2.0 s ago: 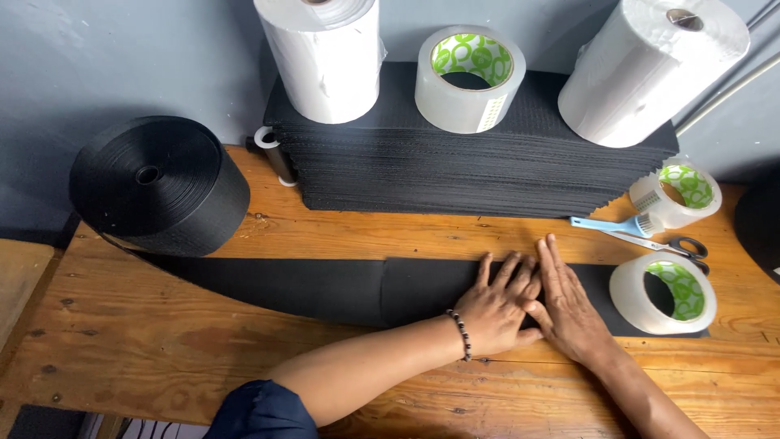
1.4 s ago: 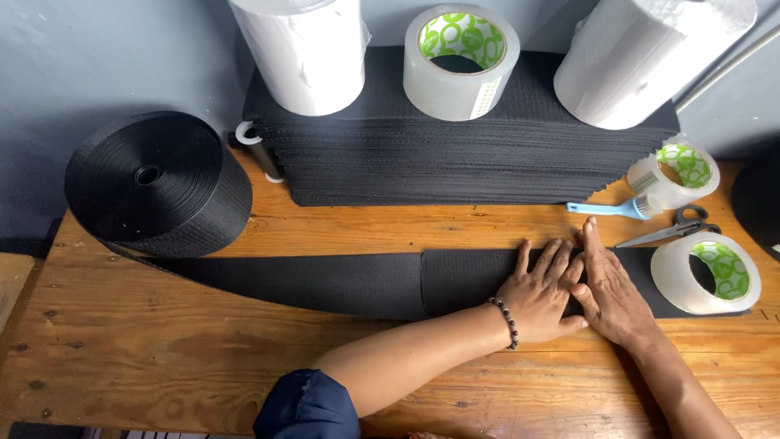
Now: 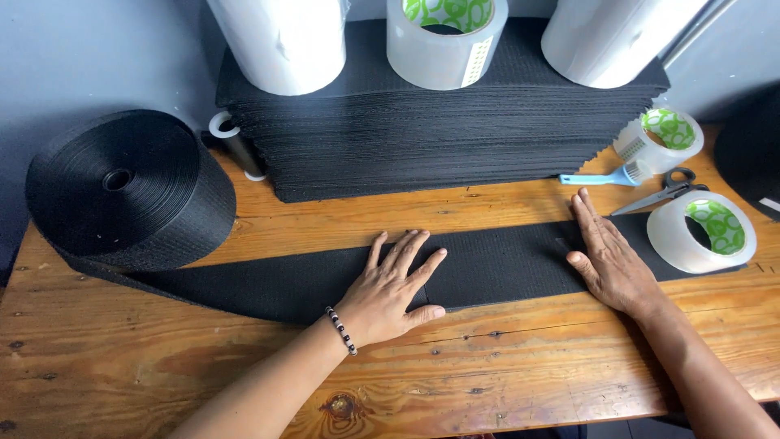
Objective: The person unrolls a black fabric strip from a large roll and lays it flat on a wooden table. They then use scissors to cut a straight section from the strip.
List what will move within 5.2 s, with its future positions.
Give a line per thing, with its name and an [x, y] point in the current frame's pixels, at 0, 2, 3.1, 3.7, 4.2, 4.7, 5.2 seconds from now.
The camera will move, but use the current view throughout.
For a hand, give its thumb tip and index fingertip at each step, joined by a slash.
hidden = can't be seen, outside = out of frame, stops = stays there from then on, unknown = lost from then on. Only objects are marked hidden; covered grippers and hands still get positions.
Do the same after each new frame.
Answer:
black-handled scissors: [664, 193] hidden [560, 213] [536, 214] [496, 230] [488, 211] [478, 219]
left hand: [443, 310]/[444, 251] [441, 311]/[443, 251] [442, 309]/[444, 250] [442, 309]/[444, 252] [443, 310]/[444, 252] [441, 309]/[442, 250] [436, 306]/[431, 241]

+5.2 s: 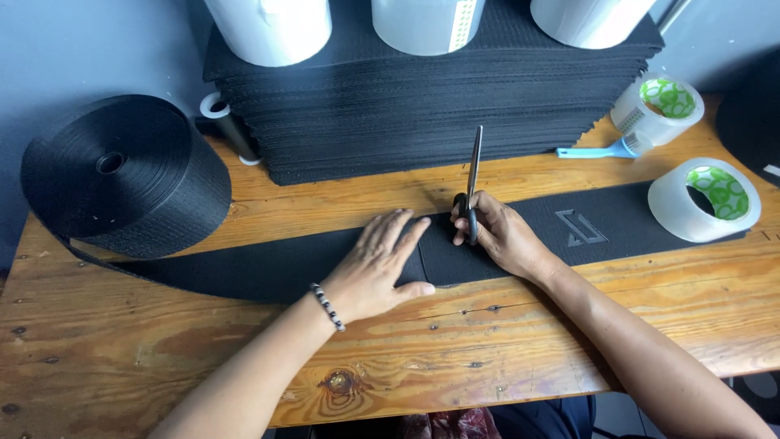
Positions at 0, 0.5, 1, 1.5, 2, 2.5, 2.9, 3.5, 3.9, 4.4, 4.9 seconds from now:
black-handled scissors: [470, 195] [471, 199] [472, 196] [473, 197] [471, 197] [471, 197] [471, 198] [472, 201] [479, 206] [480, 212] [493, 214]
left hand: [433, 287]/[426, 223] [407, 255]/[407, 220] [408, 253]/[404, 221] [409, 224]/[415, 210] [415, 222]/[421, 218] [416, 221]/[418, 220] [419, 221]/[411, 232] [421, 225]/[411, 233] [424, 228]/[415, 232] [428, 228]/[419, 227] [433, 227]/[425, 224]
right hand: [450, 226]/[457, 223] [451, 227]/[460, 225] [451, 227]/[460, 222] [451, 228]/[459, 224] [451, 228]/[459, 223] [450, 228]/[458, 223] [451, 228]/[458, 223] [453, 231]/[461, 223] [455, 234]/[461, 222] [461, 244]/[455, 239] [473, 247]/[465, 240]

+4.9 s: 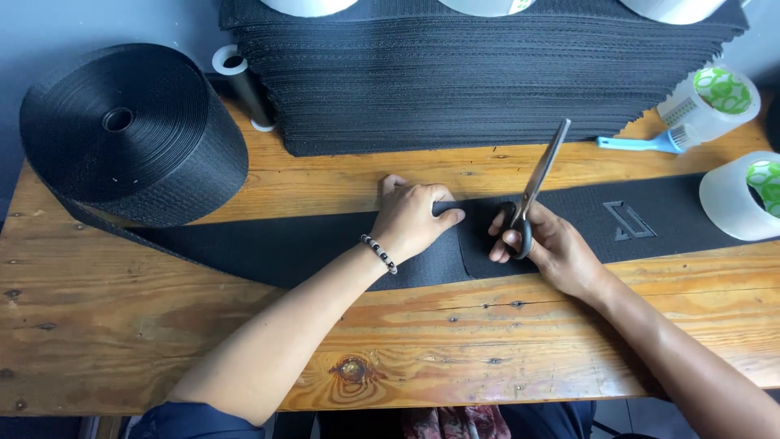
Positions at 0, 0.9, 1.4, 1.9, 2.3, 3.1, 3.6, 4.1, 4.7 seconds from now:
black-handled scissors: [528, 201] [603, 177] [581, 148] [586, 155] [587, 175] [509, 319] [490, 292] [484, 287] [481, 282]
long black fabric strip: [311, 246] [309, 244] [305, 229] [305, 234] stops
black fabric piece with logo: [630, 221] [629, 219] [617, 192] stops
left hand: [459, 210]/[450, 207] [463, 210]/[449, 205] [456, 187]/[441, 183] [457, 192]/[442, 191] [456, 193]/[443, 192] [459, 192]/[438, 201] [458, 190]/[443, 196] stops
right hand: [502, 235]/[493, 227] [591, 203]/[572, 201] [562, 180]/[556, 181] [569, 184]/[559, 182] [572, 208]/[557, 208] [525, 330]/[503, 371] [500, 300]/[480, 337] [492, 295]/[475, 331] [493, 285]/[474, 325]

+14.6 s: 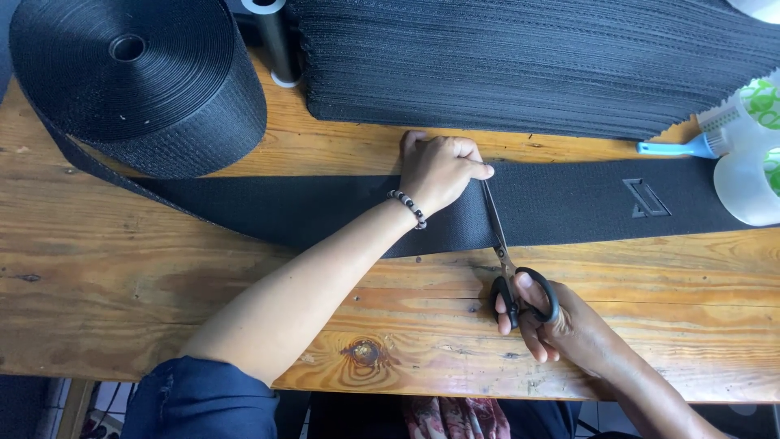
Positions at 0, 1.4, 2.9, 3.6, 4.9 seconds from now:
long black fabric strip: [324, 209] [324, 208] [324, 209] [320, 209] [295, 205]

